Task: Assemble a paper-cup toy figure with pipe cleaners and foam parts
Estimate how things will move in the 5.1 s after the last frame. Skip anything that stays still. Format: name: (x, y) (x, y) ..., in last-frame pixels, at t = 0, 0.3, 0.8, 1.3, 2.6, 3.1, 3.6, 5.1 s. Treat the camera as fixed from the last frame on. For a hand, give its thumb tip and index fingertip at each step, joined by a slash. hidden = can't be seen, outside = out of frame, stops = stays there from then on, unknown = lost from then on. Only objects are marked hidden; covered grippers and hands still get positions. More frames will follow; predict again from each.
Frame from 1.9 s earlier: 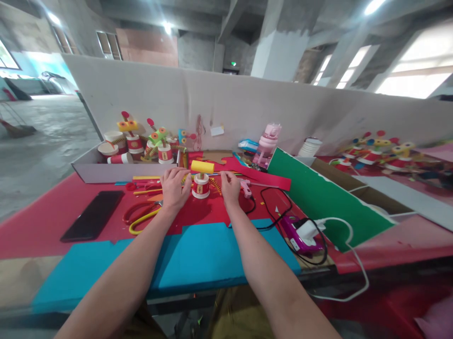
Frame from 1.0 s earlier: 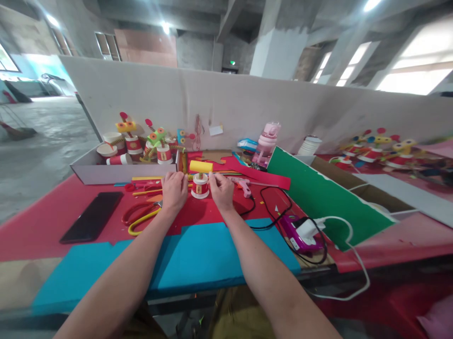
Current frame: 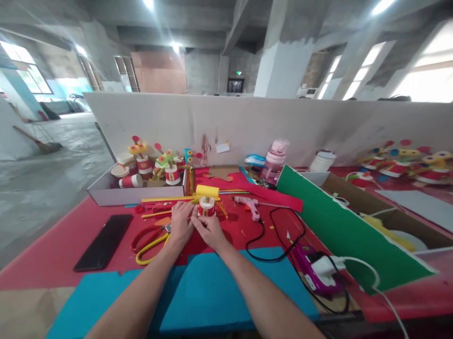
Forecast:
paper-cup figure with yellow foam head: (207, 202) (207, 202) (207, 202) (207, 201) (206, 202) (207, 203) (207, 203) (214, 207)
left hand: (197, 207)/(194, 216) (197, 208)/(195, 217) (197, 210)/(195, 219) (199, 212)/(199, 217) (197, 204)/(196, 210) (194, 209)/(196, 203) (194, 209)/(195, 203) (196, 210)/(202, 207)
right hand: (193, 219)/(201, 232) (193, 218)/(202, 232) (193, 219)/(199, 235) (201, 213)/(204, 230) (204, 210)/(203, 217) (217, 205)/(216, 212) (220, 205)/(219, 207) (223, 205)/(226, 200)

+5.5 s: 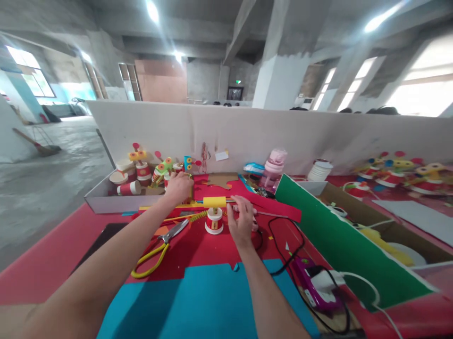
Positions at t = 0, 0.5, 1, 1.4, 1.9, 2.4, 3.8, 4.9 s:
left hand: (188, 188)/(192, 190) (202, 189)/(202, 192) (216, 205)/(221, 199) (215, 204)/(222, 200) (196, 197)/(196, 186) (171, 203)/(172, 201) (207, 209)/(206, 200) (215, 217)/(213, 211)
right hand: (232, 205)/(232, 198) (229, 205)/(227, 206) (227, 210)/(227, 209) (226, 211)/(225, 210) (229, 209)/(228, 204) (228, 207)/(228, 201) (223, 209)/(220, 205) (222, 211)/(219, 207)

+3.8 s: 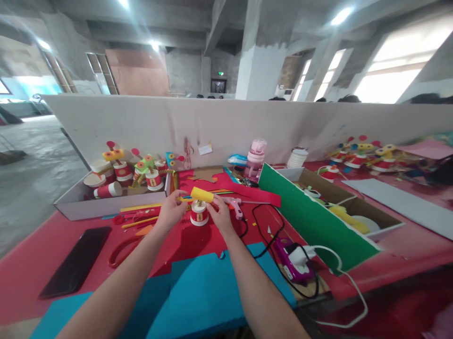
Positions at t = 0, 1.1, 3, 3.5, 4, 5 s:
long orange foam strip: (214, 179) (214, 179) (214, 179) (214, 179) (213, 180) (182, 244)
left hand: (191, 204)/(190, 196) (200, 211)/(198, 205) (198, 242)/(205, 244) (200, 241)/(211, 242) (200, 242)/(212, 242) (192, 227)/(195, 229)
right hand: (207, 202)/(204, 199) (207, 205)/(203, 201) (222, 184)/(213, 188) (219, 174)/(217, 175) (217, 178)/(218, 175) (185, 240)/(186, 235)

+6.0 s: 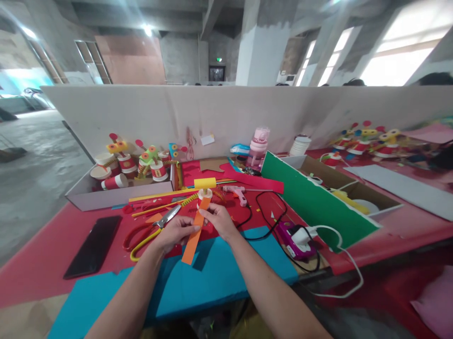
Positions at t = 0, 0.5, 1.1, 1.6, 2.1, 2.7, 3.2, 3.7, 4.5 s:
long orange foam strip: (196, 231) (203, 223) (197, 205) (196, 197) (201, 195) (186, 196) (183, 203) (176, 203) (176, 202)
left hand: (202, 227)/(193, 234) (201, 232)/(206, 229) (198, 220)/(194, 223) (195, 218)/(194, 217) (195, 218)/(194, 219) (194, 216)/(191, 217) (189, 212)/(188, 215) (187, 209)/(185, 213) (191, 213)/(190, 217)
right hand: (202, 208)/(200, 212) (207, 204)/(208, 208) (202, 207)/(196, 213) (201, 207)/(196, 213) (203, 206)/(202, 210) (195, 214)/(195, 210) (190, 219)/(193, 215) (193, 214)/(196, 216) (197, 210)/(196, 211)

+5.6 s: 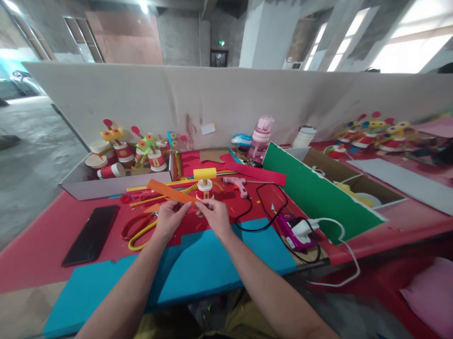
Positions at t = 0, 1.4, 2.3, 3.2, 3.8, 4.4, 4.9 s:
long orange foam strip: (172, 193) (175, 192) (175, 194) (177, 198) (181, 186) (177, 197) (173, 197)
red and yellow handled scissors: (143, 226) (143, 226) (143, 226) (152, 224) (145, 254) (166, 248) (168, 246)
left hand: (192, 203)/(190, 207) (189, 202)/(189, 210) (193, 205)/(190, 210) (144, 233)/(145, 221) (146, 264)/(144, 263) (160, 256)/(158, 251) (161, 255)/(160, 250)

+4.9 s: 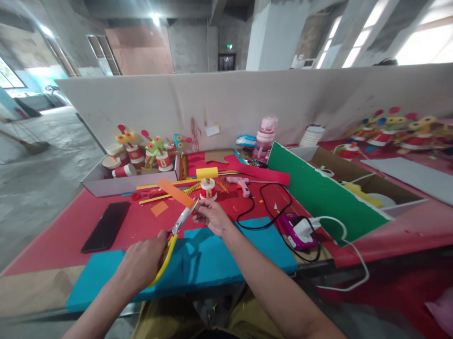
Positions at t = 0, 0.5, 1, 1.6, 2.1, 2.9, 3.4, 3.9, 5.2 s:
paper-cup figure with yellow foam head: (207, 186) (207, 186) (207, 186) (207, 186) (207, 186) (207, 186) (208, 183) (202, 159) (200, 164)
long orange foam strip: (177, 194) (180, 215) stops
red and yellow handled scissors: (172, 239) (172, 239) (165, 191) (173, 192) (166, 186) (171, 227) (171, 227) (171, 227) (171, 213)
small orange foam piece: hidden (198, 206) (200, 193) (207, 201) (229, 176) (230, 176) (228, 176) (225, 177) (209, 184)
left hand: (165, 246)/(165, 242) (168, 245)/(167, 244) (177, 193)/(175, 190) (183, 192)/(179, 190) (163, 194)/(159, 191) (185, 201)/(182, 187) (211, 189)/(207, 182) (206, 165)/(201, 160) (165, 217)/(170, 201)
right hand: (195, 205)/(194, 206) (195, 204)/(196, 204) (196, 196)/(198, 195) (204, 202)/(206, 203) (229, 172)/(229, 177) (232, 173)/(230, 176) unknown

